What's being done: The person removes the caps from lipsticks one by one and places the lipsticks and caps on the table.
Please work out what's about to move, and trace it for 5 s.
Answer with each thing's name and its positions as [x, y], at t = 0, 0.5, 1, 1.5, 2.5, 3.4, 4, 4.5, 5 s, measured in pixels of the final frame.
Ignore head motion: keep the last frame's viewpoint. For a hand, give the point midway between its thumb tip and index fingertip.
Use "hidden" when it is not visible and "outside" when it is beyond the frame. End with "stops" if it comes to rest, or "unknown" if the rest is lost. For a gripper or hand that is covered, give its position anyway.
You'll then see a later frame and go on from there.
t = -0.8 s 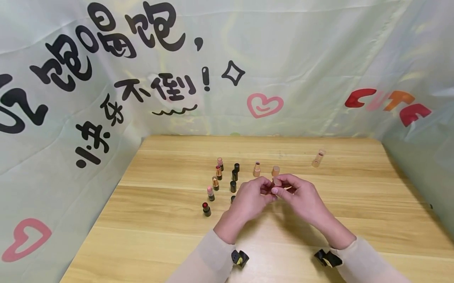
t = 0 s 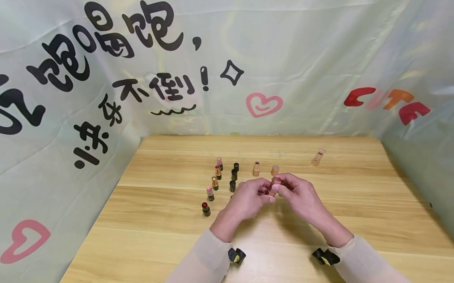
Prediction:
rose-gold lipstick: [272, 191] [264, 182] [259, 178] [258, 180] stops
pinkish-beige lipstick cap: [276, 182] [286, 171] [280, 180] [277, 182] stops
left hand: [279, 194] [270, 188] [263, 182] [261, 182] [257, 178] [274, 192] [288, 190] [305, 178] [305, 177]
right hand: [277, 184] [288, 172] [282, 181] [280, 183] [295, 174] [327, 156] [327, 149] [325, 151] [324, 155]

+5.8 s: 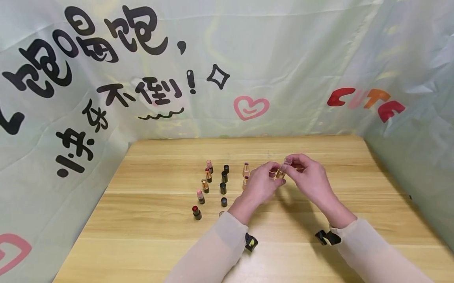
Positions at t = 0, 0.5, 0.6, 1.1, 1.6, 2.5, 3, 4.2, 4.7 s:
rose-gold lipstick with red tip: [281, 173] [273, 181] [271, 184] [264, 204] [263, 205] [263, 205] [262, 204] [247, 197] [247, 197]
clear lipstick cap: [286, 165] [278, 175] [275, 178] [267, 198] [267, 199] [268, 197] [270, 192] [269, 196] [269, 197]
left hand: [289, 174] [283, 184] [281, 188] [271, 208] [274, 207] [273, 208] [270, 209] [251, 198] [251, 197]
right hand: [288, 163] [279, 174] [276, 179] [267, 201] [269, 202] [270, 201] [272, 195] stops

